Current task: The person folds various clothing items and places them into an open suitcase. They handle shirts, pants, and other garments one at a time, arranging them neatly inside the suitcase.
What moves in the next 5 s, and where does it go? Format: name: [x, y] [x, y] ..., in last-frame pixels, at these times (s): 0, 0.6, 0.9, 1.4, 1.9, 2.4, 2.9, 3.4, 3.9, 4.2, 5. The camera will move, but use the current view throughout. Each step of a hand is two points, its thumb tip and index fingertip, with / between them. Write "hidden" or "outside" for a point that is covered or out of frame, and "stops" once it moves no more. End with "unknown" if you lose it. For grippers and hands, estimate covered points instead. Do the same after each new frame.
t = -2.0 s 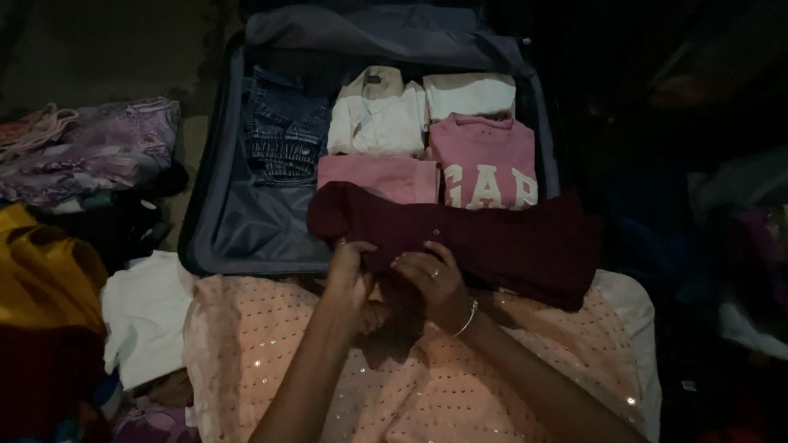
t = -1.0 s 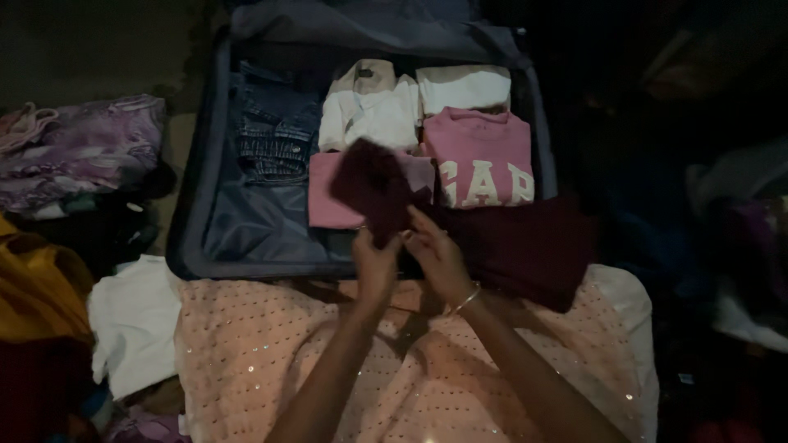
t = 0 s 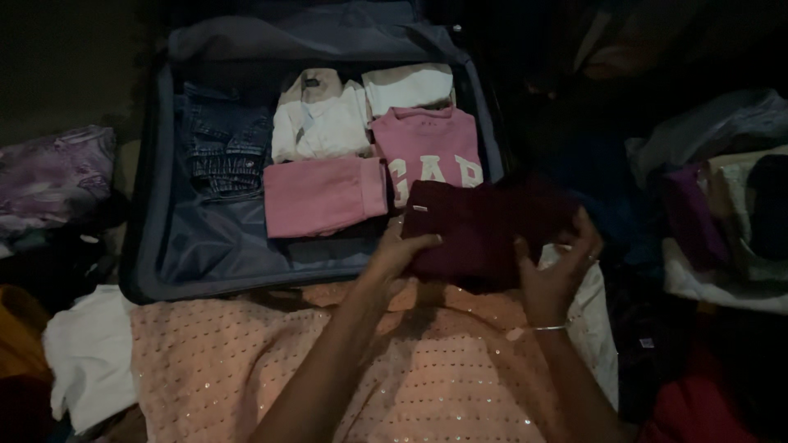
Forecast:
maroon garment: [483, 231] [415, 214] [371, 186] [305, 79] [305, 78] [296, 85] [307, 91] [303, 110] stops
folded white garment: [92, 353] [92, 353] [92, 353] [92, 353] [92, 353] [92, 353] [92, 353] [92, 353] [123, 307] [130, 299] [228, 233]
left hand: [439, 239]/[422, 214] [394, 239]/[394, 207] [322, 211]/[297, 174] [291, 102]/[255, 87] [317, 127]/[314, 142] [293, 90]/[262, 54] [291, 133]/[284, 89] [97, 247]/[91, 227] [114, 337]/[105, 294] [108, 332]/[90, 294] [186, 262]/[168, 237]
right hand: [515, 240]/[581, 209] [460, 209]/[418, 212] [405, 174]/[395, 175] [323, 53]/[321, 53] [311, 66]/[302, 19] [309, 76]/[299, 47] [299, 104]/[299, 69] [254, 214]/[253, 216] [272, 217]/[269, 222] [269, 219]/[269, 227] [234, 205]/[213, 226]

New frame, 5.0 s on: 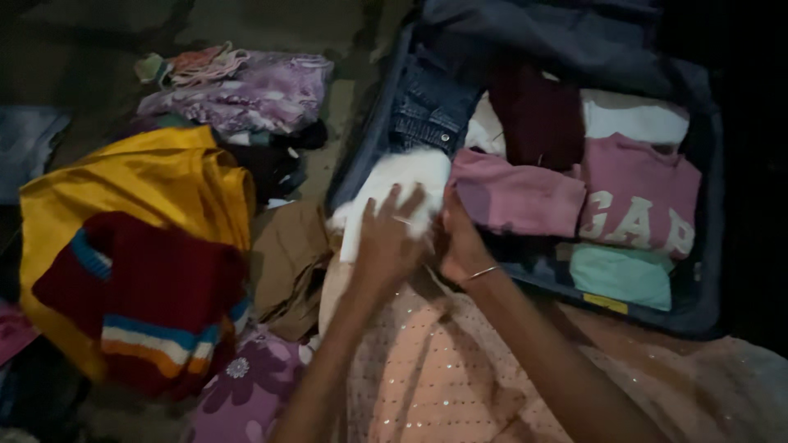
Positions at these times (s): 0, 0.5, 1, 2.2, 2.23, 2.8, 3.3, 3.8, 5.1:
folded white garment: [394, 203] [484, 217] [502, 220] [525, 197] [524, 195] [415, 164] [396, 161] [401, 165] [427, 184]
open blue suitcase: [536, 182] [536, 182] [536, 182] [536, 182] [536, 182] [536, 182] [536, 182] [536, 182] [540, 156]
left hand: [427, 227]/[418, 199] [465, 211]/[462, 209] [477, 215]/[471, 201] [482, 196]/[462, 178] [479, 193]/[459, 174] [374, 145]/[361, 130] [412, 200]/[401, 156] [411, 201]/[403, 154] [514, 242]/[511, 215]
right hand: [454, 185]/[423, 198] [500, 212]/[483, 205] [518, 218]/[511, 206] [534, 214]/[551, 195] [531, 212]/[548, 192] [431, 192]/[458, 152] [414, 197]/[417, 162] [443, 199]/[446, 165] [568, 259]/[583, 257]

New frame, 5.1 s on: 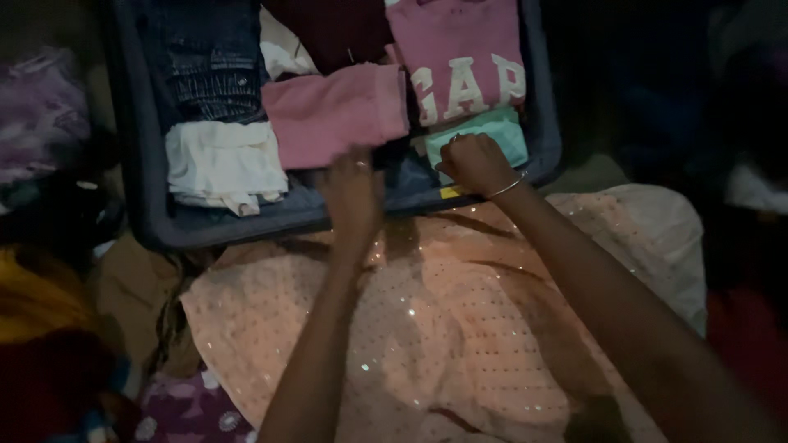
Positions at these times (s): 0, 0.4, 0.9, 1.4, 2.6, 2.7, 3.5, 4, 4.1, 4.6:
open blue suitcase: [335, 86] [322, 99] [334, 100] [320, 101] [360, 99] [364, 103] [345, 105] stops
left hand: [378, 179]/[362, 152] [369, 180]/[365, 186] [392, 166]/[388, 185] [402, 179]/[388, 203] [376, 194]/[369, 178] [383, 209]/[375, 197] [319, 154]/[292, 112] [330, 163]/[311, 116] [324, 158]/[309, 117] [83, 172]/[66, 151]
right hand: [438, 173]/[452, 164] [440, 183]/[463, 168] [437, 170]/[463, 158] [452, 179]/[479, 169] [426, 204]/[444, 201] [428, 205]/[448, 202] [310, 109]/[333, 98] [349, 133]/[346, 94] [357, 130]/[353, 94] [363, 137]/[356, 108]

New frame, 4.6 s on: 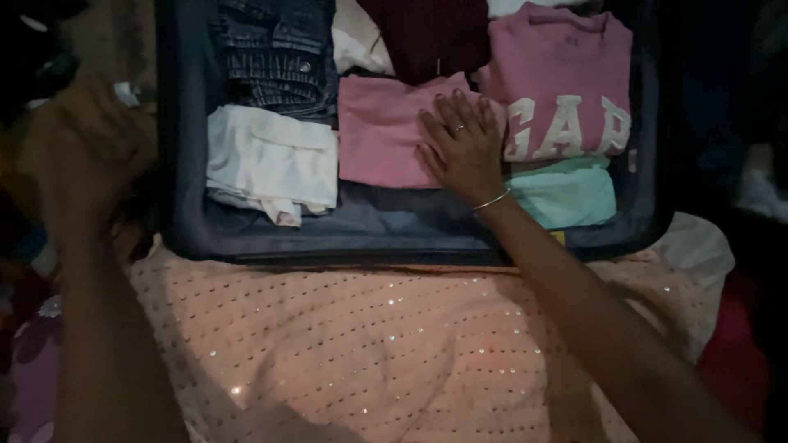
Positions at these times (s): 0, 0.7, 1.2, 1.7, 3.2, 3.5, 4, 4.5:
brown trousers: [105, 154] [56, 167] [39, 214] [84, 196] [377, 175] [423, 161] [448, 169] [425, 171]
left hand: [94, 133]/[75, 106] [49, 161]/[56, 161] [106, 179]/[82, 161] [97, 167]/[56, 161] [369, 148]/[359, 131] [416, 176]/[408, 144] [387, 158]/[380, 134] [380, 159]/[379, 142]
right hand: [423, 145]/[424, 112] [382, 157]/[374, 139] [186, 163]/[182, 155] [207, 169]/[203, 169] [412, 155]/[403, 137] [460, 132]/[444, 114] [475, 163]/[460, 122] [426, 155]/[447, 79]

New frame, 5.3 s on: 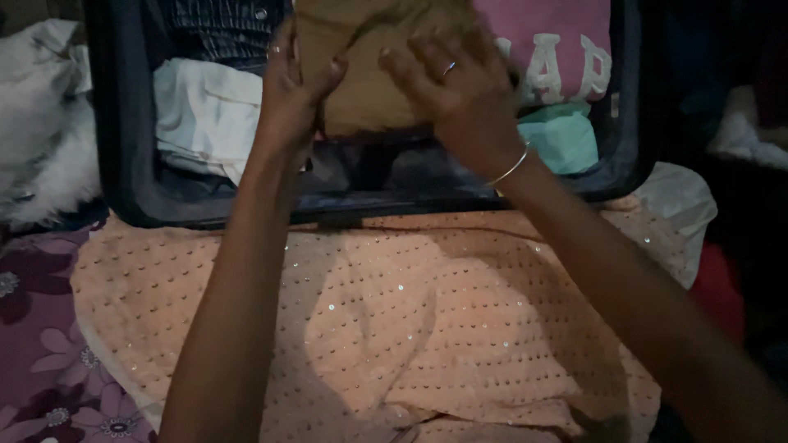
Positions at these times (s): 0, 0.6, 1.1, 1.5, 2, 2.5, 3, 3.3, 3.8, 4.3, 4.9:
brown trousers: [388, 68] [405, 66] [398, 65] [388, 64] [394, 68] [376, 72] [387, 77] [397, 76] [375, 81] [449, 72] [449, 72]
white jacket with fur collar: [47, 126] [47, 126] [47, 126] [47, 126] [47, 126] [47, 126] [47, 126] [47, 126] [47, 126] [95, 127] [53, 79]
left hand: [346, 59]/[312, 6] [342, 85]/[311, 43] [345, 102]/[325, 43] [352, 61]/[345, 5] [347, 73]/[337, 17] [310, 32]/outside [364, 75]/[342, 22] [379, 90]/[362, 32] [239, 94]/[221, 49] [146, 195]/[72, 141] [72, 132]/[24, 111]
right hand: [410, 82]/[389, 53] [407, 119]/[379, 88] [387, 98]/[392, 30] [372, 62]/[403, 2] [368, 71]/[385, 16] [381, 39]/[400, 22] [393, 50]/outside [381, 73]/[372, 26] [347, 150]/[338, 82] [326, 139]/[304, 116] [300, 108]/[285, 89]

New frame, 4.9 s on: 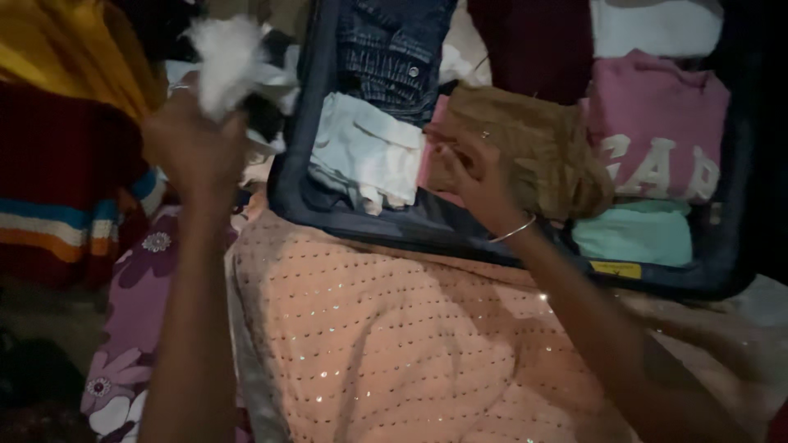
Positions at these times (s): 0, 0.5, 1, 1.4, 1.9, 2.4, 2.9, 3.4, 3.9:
white jacket with fur collar: [236, 76] [451, 142] [469, 148] [472, 144] [471, 140] [467, 148] [503, 145] [481, 152] [374, 146]
left hand: [237, 121]/[209, 97] [483, 214]/[461, 203] [465, 167]/[426, 111] [406, 137]/[411, 136] [460, 169]/[474, 136] [426, 141]/[428, 130] [393, 108]/[419, 95] [437, 150]/[440, 140] [343, 139]/[326, 131]
right hand: [438, 144]/[429, 125] [499, 168]/[484, 163] [514, 159]/[496, 159] [532, 159]/[513, 154] [513, 168]/[545, 147] [489, 172]/[502, 161] [504, 185]/[506, 156] [494, 188]/[505, 132] [391, 147]/[390, 131]

